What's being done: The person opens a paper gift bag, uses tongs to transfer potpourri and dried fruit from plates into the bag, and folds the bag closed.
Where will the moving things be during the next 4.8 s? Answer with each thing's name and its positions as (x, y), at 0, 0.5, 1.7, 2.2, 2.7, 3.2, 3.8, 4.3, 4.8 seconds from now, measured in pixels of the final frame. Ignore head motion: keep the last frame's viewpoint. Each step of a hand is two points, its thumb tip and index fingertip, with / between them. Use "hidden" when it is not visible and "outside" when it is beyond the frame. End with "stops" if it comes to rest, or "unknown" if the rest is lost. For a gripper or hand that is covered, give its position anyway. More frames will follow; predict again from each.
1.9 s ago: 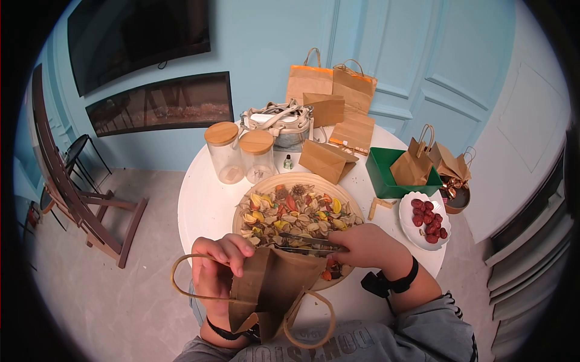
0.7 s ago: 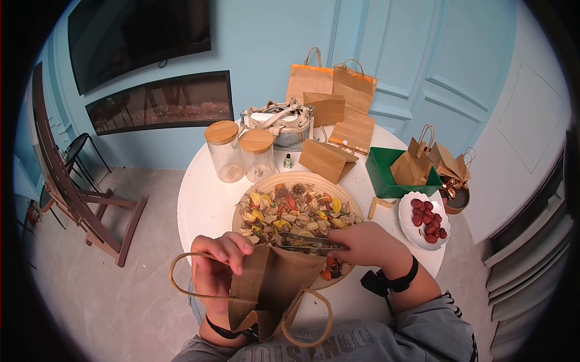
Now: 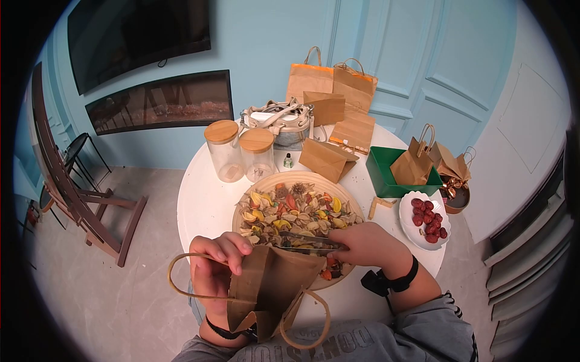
right hand: (334, 255)/(339, 245) (332, 257)/(338, 246) (330, 258)/(337, 246) (329, 258)/(336, 246) (329, 258)/(335, 246) (327, 259)/(333, 247) (324, 261)/(333, 248) stops

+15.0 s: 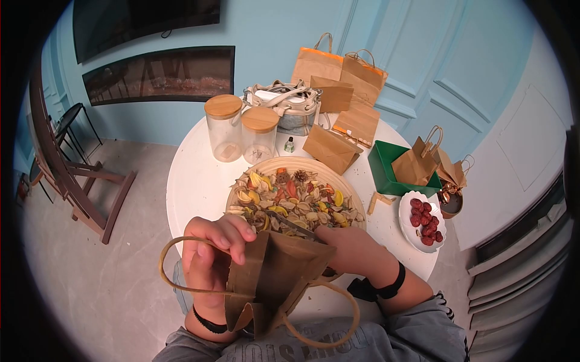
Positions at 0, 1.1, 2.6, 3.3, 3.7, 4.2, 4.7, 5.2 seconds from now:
metal tongs: (298, 228) (297, 226) (297, 226) (297, 227) (297, 226) (299, 227) (325, 205) (334, 204)
right hand: (314, 253)/(324, 242) (314, 252)/(321, 240) (313, 253)/(320, 240) (313, 253)/(319, 239) (314, 253)/(320, 240) (318, 249)/(326, 241) (342, 226)/(354, 223) (349, 226)/(364, 219)

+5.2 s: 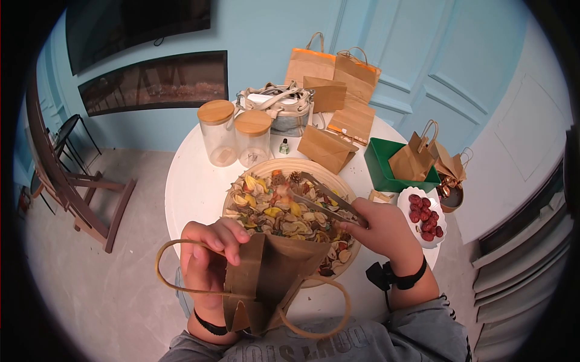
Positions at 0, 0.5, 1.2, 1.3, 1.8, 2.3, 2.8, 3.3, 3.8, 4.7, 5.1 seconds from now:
metal tongs: (329, 204) (316, 228) (309, 229) (309, 228) (304, 227) (303, 227) (302, 227) (300, 225) (299, 223) (296, 219) (296, 219)
right hand: (344, 226)/(360, 218) (334, 244)/(346, 233) (332, 247)/(337, 235) (331, 248)/(336, 236) (321, 250)/(333, 236) (320, 250)/(332, 236) (318, 249)/(331, 236) (320, 250)/(328, 236) (321, 249)/(327, 235) (312, 248)/(323, 235) (312, 248)/(322, 235)

